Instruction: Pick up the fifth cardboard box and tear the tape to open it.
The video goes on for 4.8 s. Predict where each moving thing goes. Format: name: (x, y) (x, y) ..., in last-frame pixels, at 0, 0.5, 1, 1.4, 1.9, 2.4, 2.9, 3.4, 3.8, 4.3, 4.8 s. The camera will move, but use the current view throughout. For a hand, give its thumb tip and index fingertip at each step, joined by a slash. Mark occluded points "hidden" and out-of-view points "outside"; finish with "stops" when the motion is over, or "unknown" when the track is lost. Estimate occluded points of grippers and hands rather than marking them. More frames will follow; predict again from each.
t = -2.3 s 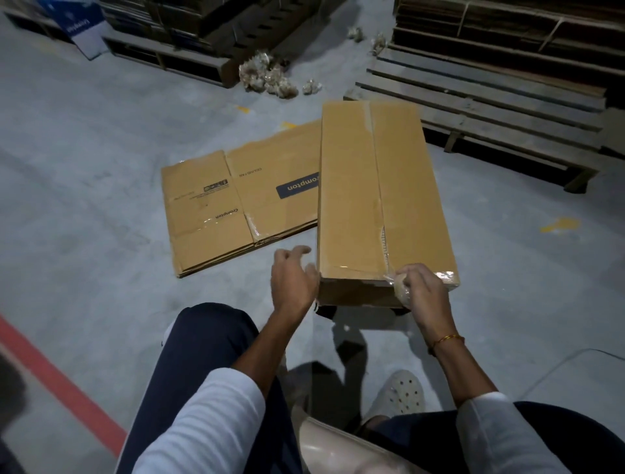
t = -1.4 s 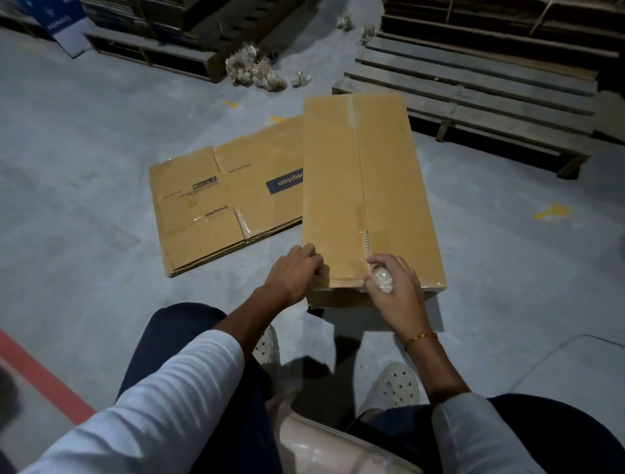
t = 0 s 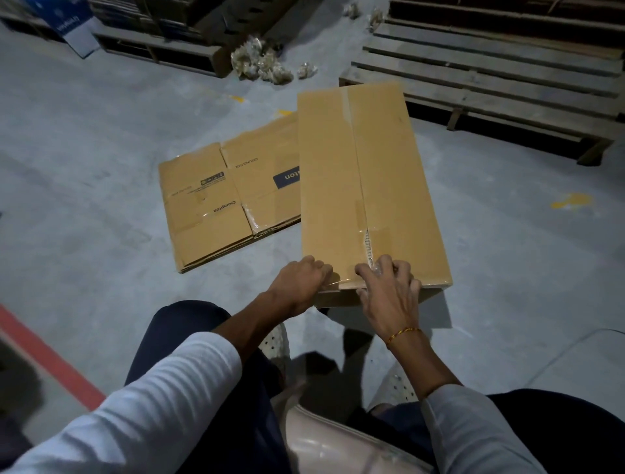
left hand: (322, 281)/(327, 275) (312, 276)/(312, 270) (326, 286)/(318, 266) (331, 302)/(331, 302) (307, 299)/(308, 283) (306, 295)/(310, 286) (305, 294)/(311, 291) (312, 293)/(314, 291) (299, 292)/(303, 291) (308, 294)/(311, 295) (302, 292)/(304, 292)
right hand: (360, 292)/(359, 270) (357, 293)/(358, 264) (359, 294)/(359, 267) (342, 300)/(340, 275) (356, 299)/(353, 296) stops

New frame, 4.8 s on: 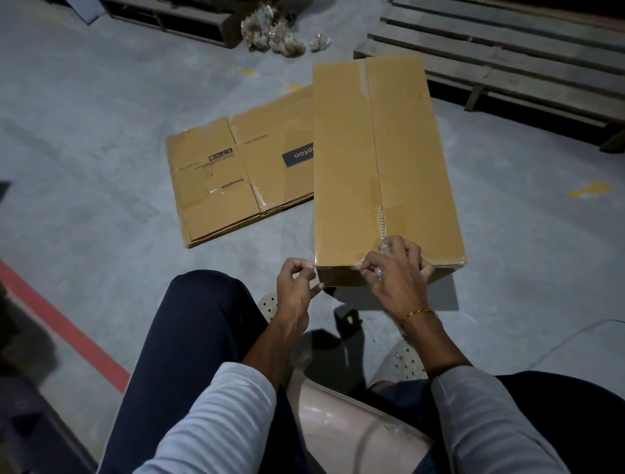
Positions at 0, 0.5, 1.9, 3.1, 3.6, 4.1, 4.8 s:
brown cardboard box: (381, 164) (382, 165) (386, 165) (399, 183) (400, 187) (394, 188) (396, 191)
crumpled ball of clear tape: (382, 261) (383, 262) (389, 264) (412, 273) (391, 282) (413, 279) (451, 273)
left hand: (310, 269)/(312, 269) (320, 266)/(306, 260) (318, 246)/(318, 235) (345, 271)/(343, 258) (369, 275)/(375, 248) (359, 282)/(368, 255) (400, 282)/(400, 244)
right hand: (365, 274)/(363, 271) (365, 275)/(364, 273) (375, 261)/(379, 261) (394, 272)/(415, 269) (394, 280)/(394, 264) (418, 283)/(415, 272) (443, 247)/(432, 255)

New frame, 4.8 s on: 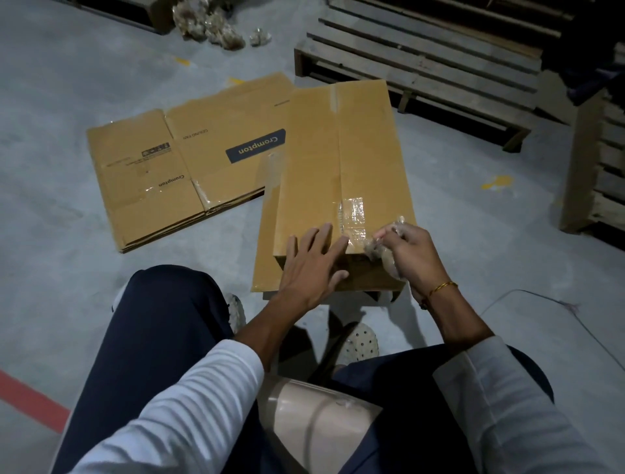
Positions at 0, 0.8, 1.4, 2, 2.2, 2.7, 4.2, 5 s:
brown cardboard box: (338, 184) (322, 206) (326, 202) (324, 203) (321, 201) (319, 201) (302, 225) (299, 233)
crumpled ball of clear tape: (389, 257) (429, 263) (369, 278) (374, 268) (363, 270) (383, 271) (356, 297) (233, 288)
left hand: (346, 270)/(345, 234) (323, 245)/(328, 216) (335, 285)/(345, 259) (345, 273)/(352, 264) (343, 258)/(341, 263) (348, 263)/(349, 212) (354, 264)/(377, 277) (232, 256)/(231, 274)
right hand: (381, 234)/(372, 242) (438, 236)/(414, 216) (371, 256)/(358, 257) (356, 253)/(360, 268) (344, 277)/(355, 238) (359, 268)/(366, 267) (339, 289)/(335, 261) (283, 305)/(283, 273)

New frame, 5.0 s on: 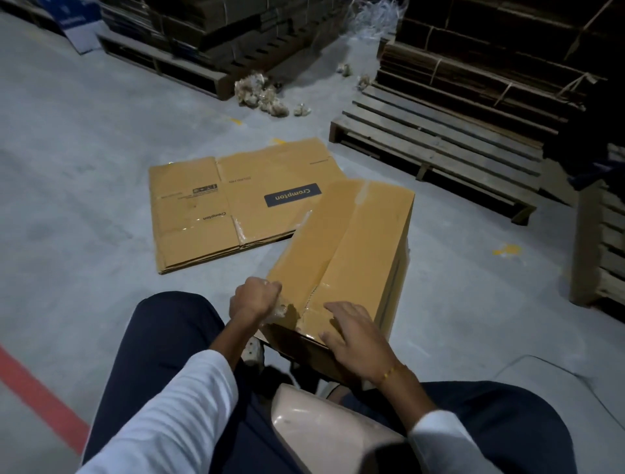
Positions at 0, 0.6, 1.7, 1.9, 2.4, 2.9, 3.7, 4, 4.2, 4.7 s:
brown cardboard box: (342, 269) (337, 265) (373, 267) (370, 270) (359, 276) (358, 268) (369, 283) (373, 305) (370, 302) (405, 300)
crumpled ball of clear tape: (277, 311) hidden (245, 278) (248, 283) hidden hidden hidden hidden hidden hidden
left hand: (281, 282)/(276, 299) (310, 284)/(285, 312) (265, 254)/(263, 268) (269, 258)/(267, 274) (286, 277)/(272, 274) (305, 240)/(295, 240) (355, 194)/(354, 187) (374, 229)/(371, 219) (376, 230)/(373, 221) (391, 221)/(375, 214)
right hand: (323, 329)/(323, 302) (322, 288)/(339, 297) (391, 280)/(389, 294) (383, 308)/(379, 334) (357, 336)/(360, 331) (423, 276)/(426, 248) (386, 290)/(386, 308) (436, 277)/(433, 273) (448, 295)/(445, 287) (543, 285)/(553, 245)

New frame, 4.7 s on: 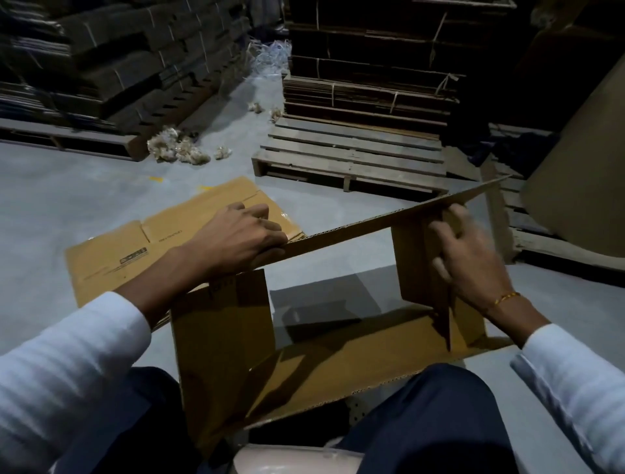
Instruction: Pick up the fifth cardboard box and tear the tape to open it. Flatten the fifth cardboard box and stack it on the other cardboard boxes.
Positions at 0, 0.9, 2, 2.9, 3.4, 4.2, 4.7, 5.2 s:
brown cardboard box: (327, 318) (365, 274) (320, 232) (229, 228) (150, 258) (132, 241) (180, 248) (189, 258)
crumpled ball of clear tape: hidden hidden hidden (117, 239) (125, 301) (111, 292) (171, 322) (179, 328)
left hand: (288, 249)/(278, 245) (332, 236)/(320, 236) (299, 180)/(287, 206) (110, 192)/(114, 197) (121, 266)/(125, 272) (90, 263)/(100, 259) (155, 301)/(171, 307) (166, 312)/(177, 315)
right hand: (442, 264)/(437, 229) (499, 212)/(493, 236) (395, 205)/(384, 206) (373, 282)/(361, 285) (254, 248)/(261, 248) (188, 199)/(190, 201) (233, 258)/(235, 257) (243, 262)/(249, 272)

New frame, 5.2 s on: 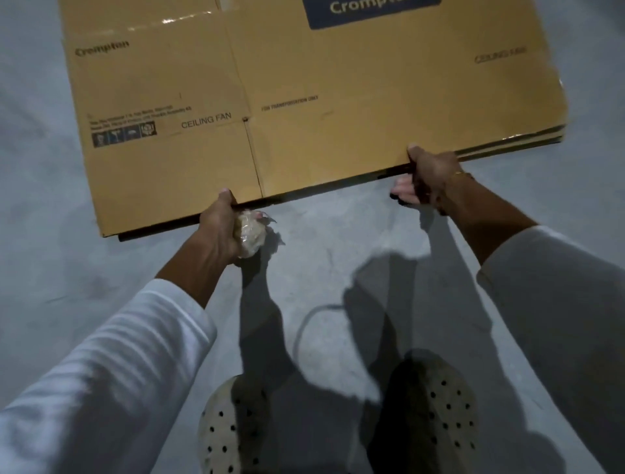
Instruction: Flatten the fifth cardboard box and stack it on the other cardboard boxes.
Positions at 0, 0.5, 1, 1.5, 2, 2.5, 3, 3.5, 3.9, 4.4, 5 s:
brown cardboard box: (308, 83) (313, 82) (313, 63) outside outside outside hidden hidden hidden hidden hidden
stack of flattened cardboard boxes: (327, 186) (334, 182) (326, 152) hidden hidden hidden hidden hidden hidden hidden hidden
crumpled ball of clear tape: (249, 233) (256, 222) (258, 211) (145, 75) hidden hidden hidden hidden hidden hidden hidden
left hand: (232, 192)/(252, 205) (238, 176)/(268, 200) (222, 149)/(273, 174) outside unknown
right hand: (411, 146)/(408, 170) (398, 148)/(390, 167) (373, 119)/(379, 127) outside/(471, 61) outside outside unknown

